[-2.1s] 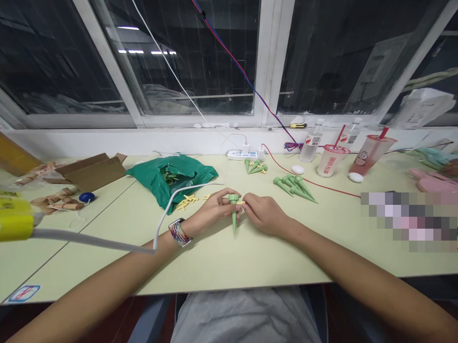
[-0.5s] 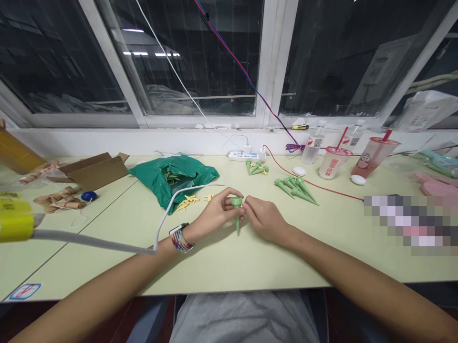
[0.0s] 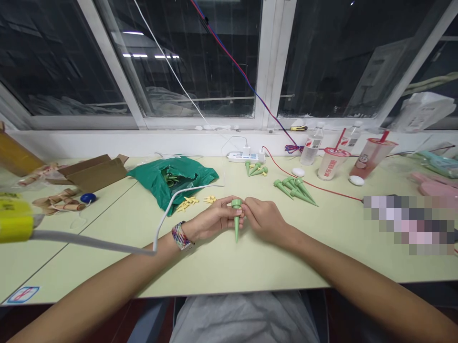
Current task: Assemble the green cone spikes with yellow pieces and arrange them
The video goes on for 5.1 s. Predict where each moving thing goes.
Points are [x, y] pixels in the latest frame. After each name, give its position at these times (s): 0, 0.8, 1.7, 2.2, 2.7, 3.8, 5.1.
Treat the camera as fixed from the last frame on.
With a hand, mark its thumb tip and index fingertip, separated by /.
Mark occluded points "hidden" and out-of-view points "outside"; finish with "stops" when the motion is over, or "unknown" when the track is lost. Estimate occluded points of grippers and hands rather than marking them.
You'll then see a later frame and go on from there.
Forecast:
green cone spike: [236, 217] [236, 209] [238, 205] [238, 206] [238, 206] [240, 203] [259, 177]
yellow plastic valve piece: [243, 206] [243, 208] [245, 199] [245, 201] [244, 200] [247, 205] [264, 180]
left hand: [244, 213]/[244, 206] [238, 215]/[244, 205] [241, 202]/[238, 190] [243, 204]/[237, 195] [245, 204]/[239, 197] [243, 198]/[247, 196] [243, 208]/[244, 202]
right hand: [244, 207]/[247, 215] [241, 199]/[253, 212] [243, 200]/[247, 207] [244, 202]/[247, 210] [244, 202]/[246, 211] [248, 198]/[250, 200] [270, 178]/[271, 181]

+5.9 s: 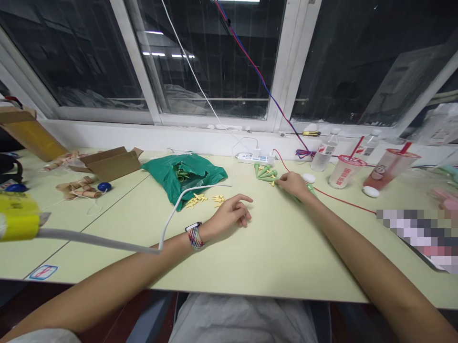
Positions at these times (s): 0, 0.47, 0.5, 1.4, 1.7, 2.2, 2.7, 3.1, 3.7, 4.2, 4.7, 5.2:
green cone spike: hidden hidden hidden [288, 189] [285, 189] [250, 200] [252, 200] [251, 198] [250, 202] [223, 183] [215, 179] [220, 181]
left hand: [250, 210]/[253, 203] [250, 210]/[253, 205] [250, 210]/[253, 206] [251, 212]/[255, 209] [253, 212]/[256, 210] [254, 204]/[252, 199] [245, 196]/[249, 186] [242, 191]/[241, 194] [247, 194]/[247, 190] [220, 170]/[225, 169] [212, 164]/[218, 167] [219, 168]/[221, 168]
right hand: [277, 181]/[279, 185] [277, 182]/[278, 185] [277, 182]/[278, 185] [284, 191]/[285, 186] [283, 191]/[283, 188] [248, 206]/[252, 197] [253, 207]/[256, 214] [255, 202]/[255, 208] [255, 202]/[252, 215] [214, 205]/[211, 205] [207, 205]/[210, 207] [207, 210]/[207, 212]

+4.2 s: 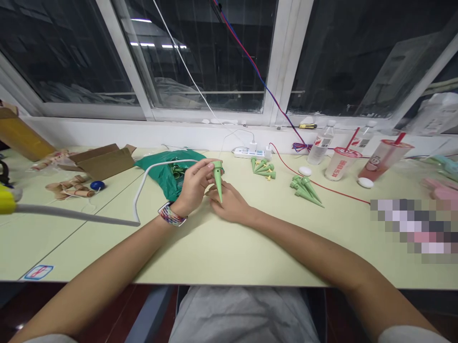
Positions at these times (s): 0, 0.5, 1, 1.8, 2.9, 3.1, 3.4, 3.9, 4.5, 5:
green cone spike: [218, 178] [210, 174] [215, 176] [238, 193] [246, 201] [246, 201] [245, 198] [245, 198] [242, 198] [241, 199]
left hand: [215, 165]/[220, 164] [207, 159]/[213, 162] [214, 163]/[217, 163] [235, 186]/[235, 183] [245, 202]/[239, 197] [245, 203]/[237, 199] [242, 199]/[235, 194] [244, 201]/[246, 194] [247, 204]/[241, 198] [247, 205]/[242, 198]
right hand: [210, 200]/[208, 200] [204, 201]/[207, 203] [204, 205]/[204, 207] [247, 196]/[246, 194] [247, 192]/[248, 194] [245, 194]/[247, 194] [247, 193]/[244, 188] [247, 192]/[246, 189] [243, 195]/[245, 195] [244, 196]/[243, 196]

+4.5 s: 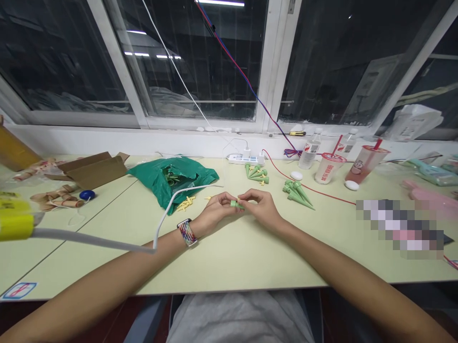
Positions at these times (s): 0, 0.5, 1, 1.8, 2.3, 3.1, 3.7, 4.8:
green cone spike: [237, 204] [236, 205] [236, 206] [233, 200] [205, 190] [205, 192] [207, 193] [229, 208]
yellow plastic valve piece: [238, 202] [238, 202] [238, 205] [237, 197] [213, 180] [213, 183] [214, 185] [234, 202]
yellow plastic valve piece: hidden hidden hidden hidden hidden [215, 202] [216, 202] [254, 191]
left hand: [243, 210]/[237, 204] [242, 210]/[237, 204] [242, 211]/[237, 204] [236, 195]/[233, 191] [214, 174]/[214, 175] [213, 176]/[214, 179] [215, 178]/[216, 181] [237, 199]/[239, 195]
right hand: [238, 201]/[240, 201] [240, 202]/[238, 202] [240, 204]/[237, 206] [246, 193]/[242, 192] [213, 220]/[208, 207] [225, 211]/[216, 209] [226, 209]/[219, 202] [252, 193]/[254, 191]

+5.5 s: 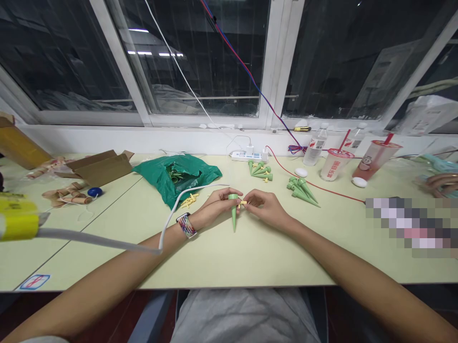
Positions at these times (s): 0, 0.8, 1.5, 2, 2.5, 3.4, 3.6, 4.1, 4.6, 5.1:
right hand: [245, 205]/[245, 204] [249, 206]/[242, 207] [245, 198]/[249, 214] [245, 201]/[247, 208] [246, 201]/[248, 209] [245, 200]/[248, 211] [245, 206]/[247, 209] [242, 204]/[244, 207] [244, 200]/[249, 211] [245, 207]/[251, 211]

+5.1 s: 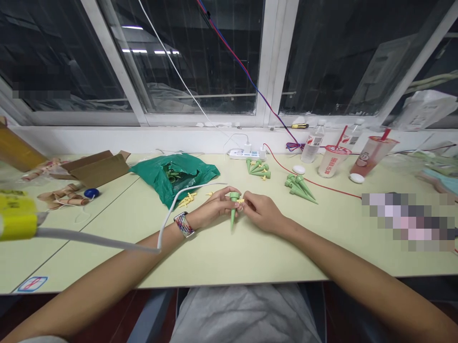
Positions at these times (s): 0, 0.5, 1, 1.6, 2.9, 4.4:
right hand: [243, 205]/[249, 210] [244, 201]/[253, 207] [245, 202]/[249, 210] [244, 200]/[249, 211] [244, 196]/[250, 207] [244, 192]/[251, 204]

